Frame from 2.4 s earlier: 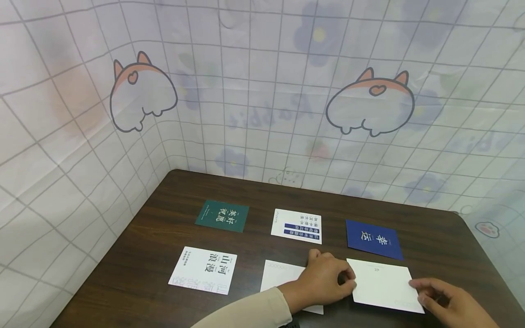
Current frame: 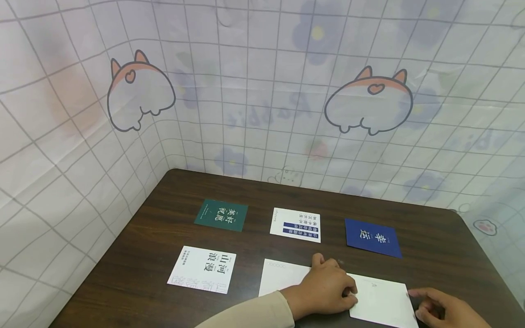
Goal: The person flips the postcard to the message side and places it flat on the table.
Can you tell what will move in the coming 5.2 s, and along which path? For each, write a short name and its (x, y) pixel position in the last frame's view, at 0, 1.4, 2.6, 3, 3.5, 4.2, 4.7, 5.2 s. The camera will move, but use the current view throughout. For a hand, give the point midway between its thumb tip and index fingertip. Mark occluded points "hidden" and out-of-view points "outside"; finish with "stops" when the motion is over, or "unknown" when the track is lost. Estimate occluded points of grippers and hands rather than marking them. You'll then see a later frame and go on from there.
left hand: (351, 292) (333, 281) (289, 265) (279, 262) (260, 257) (245, 254) (233, 251) (223, 250)
right hand: (405, 299) (380, 280) (340, 267) (331, 263) (318, 264) (302, 264) (292, 263) (281, 262)

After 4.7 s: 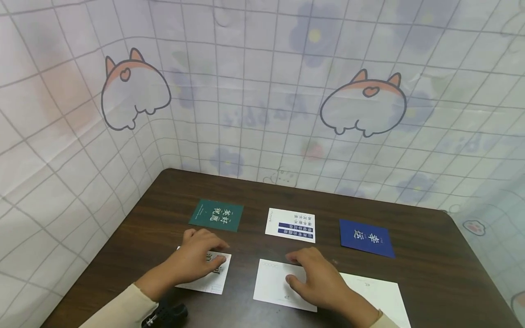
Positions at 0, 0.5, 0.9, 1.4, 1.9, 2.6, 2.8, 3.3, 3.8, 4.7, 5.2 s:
left hand: (228, 251) (218, 250) (211, 251) (205, 247) (199, 250) (189, 251) (187, 251) (184, 253) stops
right hand: (287, 263) (277, 263) (269, 263) (264, 262) (257, 262) (246, 263) (243, 264) (235, 264) (229, 262) (227, 264) (227, 266)

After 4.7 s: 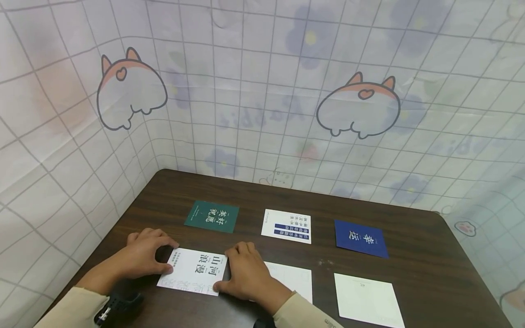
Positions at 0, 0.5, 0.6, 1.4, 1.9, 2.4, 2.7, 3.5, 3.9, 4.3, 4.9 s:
white postcard with large dark Chinese characters: (193, 272) (193, 271) (192, 272) (192, 270) (193, 269) (194, 267) (195, 262) (197, 254) (196, 254) (196, 257) (196, 262)
left hand: (180, 256) (179, 255) (179, 256) (178, 255) (177, 252) (178, 249) (176, 249) (175, 246) (171, 248) (173, 248) (177, 251)
right hand: (223, 265) (223, 267) (223, 267) (222, 264) (222, 264) (223, 261) (224, 264) (227, 259) (227, 256) (229, 255) (227, 260)

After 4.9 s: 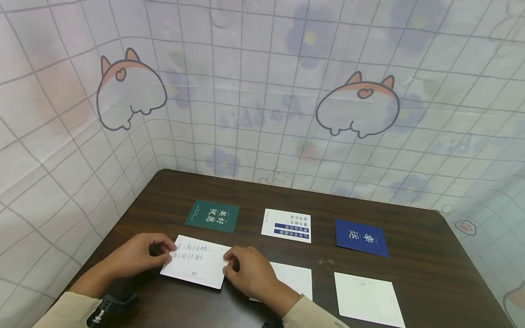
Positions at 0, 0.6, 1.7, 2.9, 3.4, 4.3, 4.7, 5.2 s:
white postcard with large dark Chinese characters: (196, 261) (192, 268) (191, 273) (198, 277) stops
left hand: (178, 251) (175, 258) (174, 262) (203, 251) (219, 248) (242, 235) (250, 232) (256, 224)
right hand: (227, 260) (223, 266) (222, 270) (236, 263) (255, 255) (287, 240) (295, 235) (305, 227)

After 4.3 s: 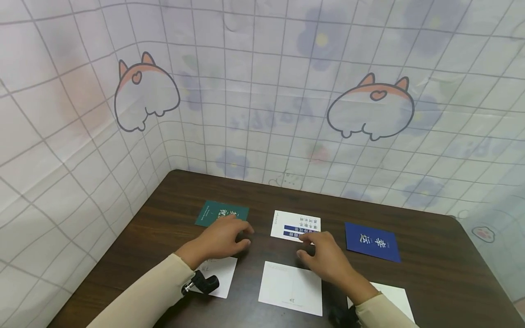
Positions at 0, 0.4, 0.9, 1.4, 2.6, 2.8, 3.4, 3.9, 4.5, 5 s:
left hand: (251, 236) (259, 233) (265, 225) (271, 221) (275, 220) (275, 219) (275, 217) (275, 211) stops
right hand: (297, 242) (304, 237) (314, 230) (315, 225) (313, 226) (313, 226) (313, 223) (318, 217) (320, 224) (320, 222)

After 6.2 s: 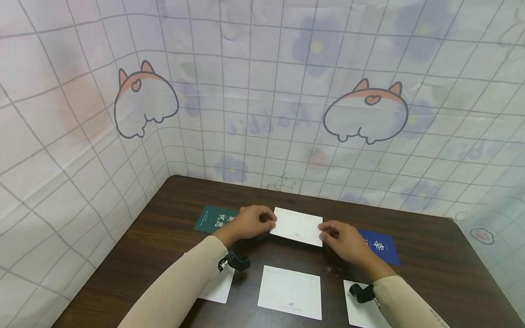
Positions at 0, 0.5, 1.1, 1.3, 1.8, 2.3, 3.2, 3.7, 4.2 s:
left hand: (274, 220) (275, 226) (275, 228) (275, 228) (275, 228) (275, 229) (269, 226) (252, 219) (237, 214)
right hand: (317, 229) (313, 235) (312, 237) (312, 237) (312, 237) (311, 239) (306, 233) (294, 230) (283, 225)

